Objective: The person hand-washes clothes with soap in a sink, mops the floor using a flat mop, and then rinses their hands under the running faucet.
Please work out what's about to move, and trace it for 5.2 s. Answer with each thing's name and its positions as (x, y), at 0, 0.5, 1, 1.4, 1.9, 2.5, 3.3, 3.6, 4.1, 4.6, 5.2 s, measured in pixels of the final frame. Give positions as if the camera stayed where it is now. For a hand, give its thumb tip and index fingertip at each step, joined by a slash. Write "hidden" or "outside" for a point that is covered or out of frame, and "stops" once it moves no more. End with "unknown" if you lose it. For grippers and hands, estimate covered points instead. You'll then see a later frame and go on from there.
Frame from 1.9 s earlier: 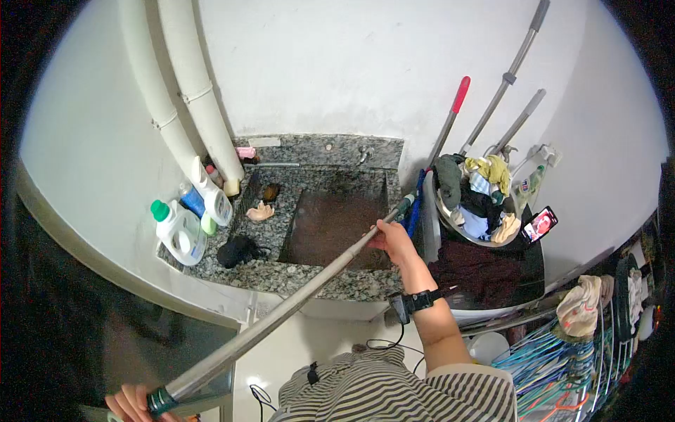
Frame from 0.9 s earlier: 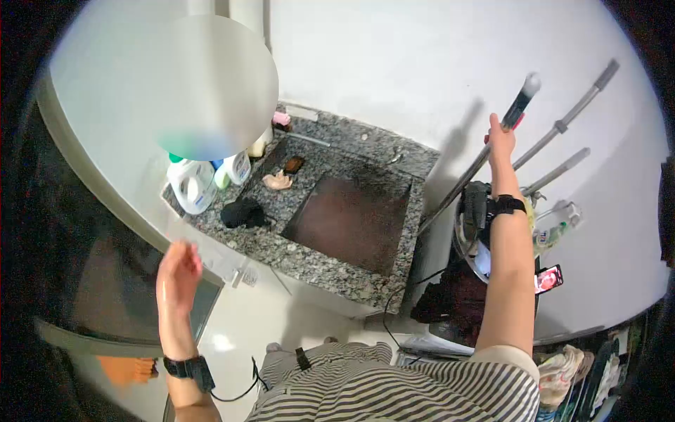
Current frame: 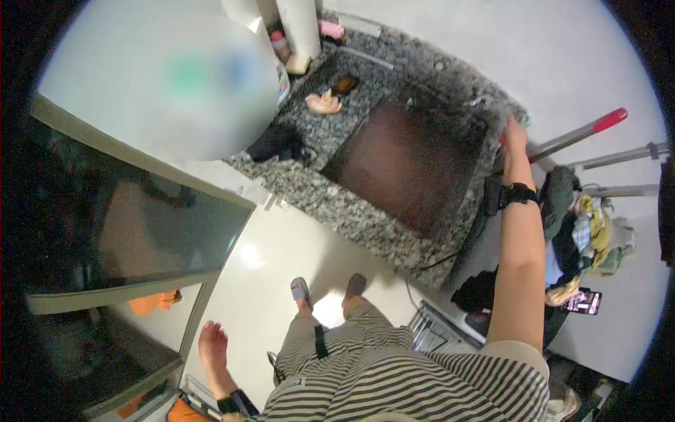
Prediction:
flat mop with green grip and blue pad: (501, 160) (512, 137) stops
left hand: (206, 325)/(209, 321) (252, 300)/(251, 293) (275, 325)/(271, 310) (285, 311)/(278, 293) (288, 301)/(278, 279) (291, 303)/(282, 282) (288, 304)/(281, 280) (287, 304)/(280, 279) (286, 303)/(275, 281) stops
right hand: (508, 117)/(505, 126) (347, 288)/(347, 283) (341, 286)/(343, 281) (352, 272)/(358, 265) (363, 263)/(369, 255) (362, 266)/(363, 255) (345, 264)/(347, 263) (345, 261)/(347, 261) (347, 269)/(348, 270) (347, 263)/(349, 264) (347, 264)/(350, 263)

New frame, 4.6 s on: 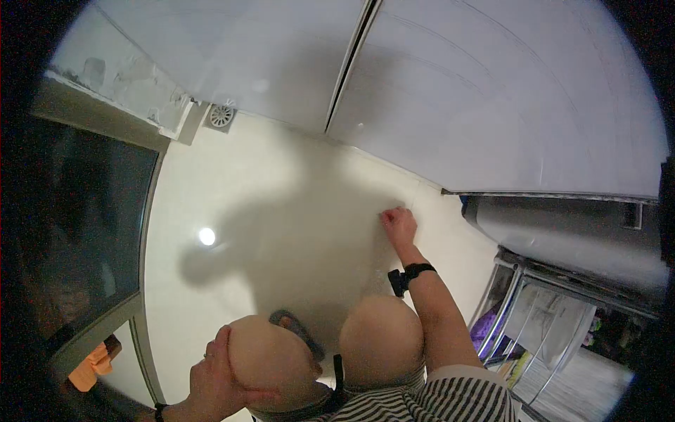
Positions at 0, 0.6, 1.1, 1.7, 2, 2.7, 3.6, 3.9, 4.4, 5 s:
left hand: (276, 396)/(218, 329) (281, 403)/(221, 332) (297, 421)/(243, 352) outside outside unknown
right hand: (385, 216)/(388, 215) (379, 217)/(384, 214) (392, 236)/(399, 236) unknown

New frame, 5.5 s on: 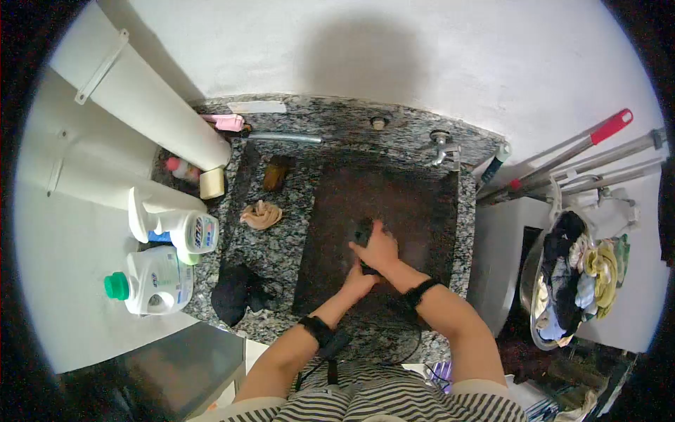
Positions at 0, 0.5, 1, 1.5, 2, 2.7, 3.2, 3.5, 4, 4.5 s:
dark green cloth: (366, 245) (376, 276) (375, 276) (356, 254) (244, 254) (249, 249) stops
left hand: (383, 274)/(366, 252) (369, 271)/(403, 270) (376, 287)/(388, 287) (381, 267)/(373, 262) (262, 280)/(234, 260) (273, 279)/(264, 263) (273, 280)/(264, 264) (270, 281)/(265, 268) stops
right hand: (352, 245)/(378, 220) (380, 266)/(358, 259) (374, 247)/(369, 233) (346, 252)/(349, 233) (406, 206)/(409, 197) (403, 198)/(404, 186) (381, 236)/(377, 230) (393, 227)/(394, 217) (360, 242)/(352, 233) (318, 235)/(317, 232)

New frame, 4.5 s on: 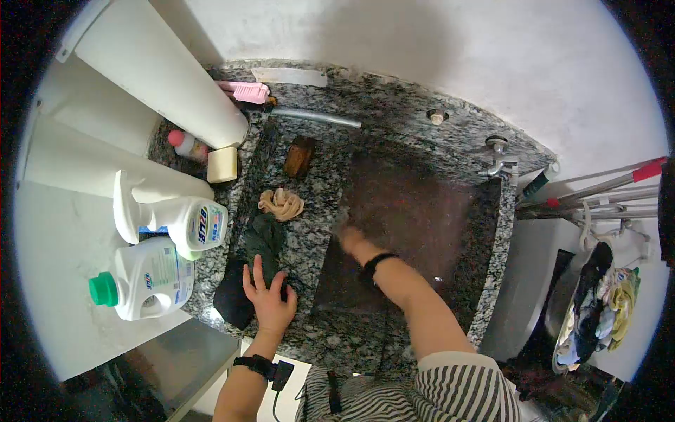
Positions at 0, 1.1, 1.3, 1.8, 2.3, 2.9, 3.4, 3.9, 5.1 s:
small round white drain plug: hidden (302, 233) (291, 242) stops
left hand: (286, 289)/(284, 277) (283, 294)/(280, 281) (283, 294)/(277, 280) (290, 301)/(282, 287) (466, 170)/(471, 181) (451, 159)/(458, 167) (442, 177)/(437, 185) (454, 189)/(449, 176) (455, 193)/(444, 181)
right hand: (337, 230)/(337, 226) (301, 239)/(298, 221) (294, 245)/(292, 233) (413, 237)/(421, 226) (511, 173)/(507, 183) (510, 182)/(506, 172) (448, 174)/(430, 179) (451, 178)/(440, 175) (421, 191)/(423, 179)

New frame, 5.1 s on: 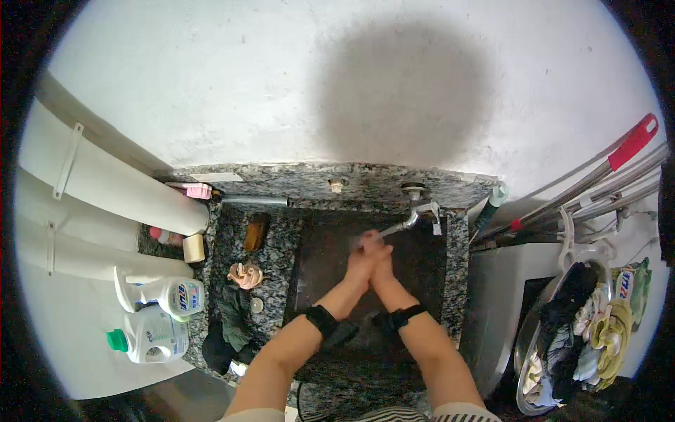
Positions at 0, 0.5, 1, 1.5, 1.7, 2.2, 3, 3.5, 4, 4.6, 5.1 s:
left hand: (385, 248)/(376, 237) (362, 226)/(360, 236) (367, 225)/(363, 224) (384, 245)/(374, 239) (376, 232)/(375, 226) (373, 233)/(376, 245) (339, 247)/(353, 245) (368, 234)/(375, 226) (262, 306)/(264, 301) (347, 226)/(366, 223) (349, 224)/(371, 220)
right hand: (360, 248)/(361, 236) (353, 260)/(355, 243) (367, 232)/(365, 222) (359, 242)/(356, 231) (367, 236)/(367, 222) (371, 231)/(370, 222) (374, 232)/(366, 228) (436, 241)/(435, 231) (384, 227)/(375, 217) (404, 232)/(390, 221) (411, 237)/(394, 224)

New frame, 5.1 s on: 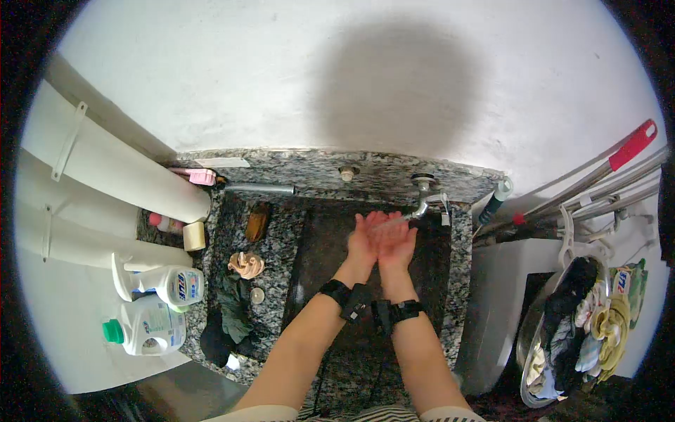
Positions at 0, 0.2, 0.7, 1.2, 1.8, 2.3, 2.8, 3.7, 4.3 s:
left hand: (355, 215)/(376, 211) (354, 216)/(373, 213) (230, 216)/(248, 211) (340, 228)/(358, 225) (352, 214)/(365, 216) (366, 225)/(376, 227) (294, 276)/(276, 251) (249, 325)/(224, 302) (231, 396)/(203, 384)
right hand: (416, 229)/(400, 216) (408, 225)/(391, 214) (295, 205)/(289, 204) (392, 239)/(383, 229) (399, 221)/(388, 215) (369, 220)/(365, 222) (434, 232)/(454, 212) (408, 319)/(416, 304) (350, 360)/(352, 344)

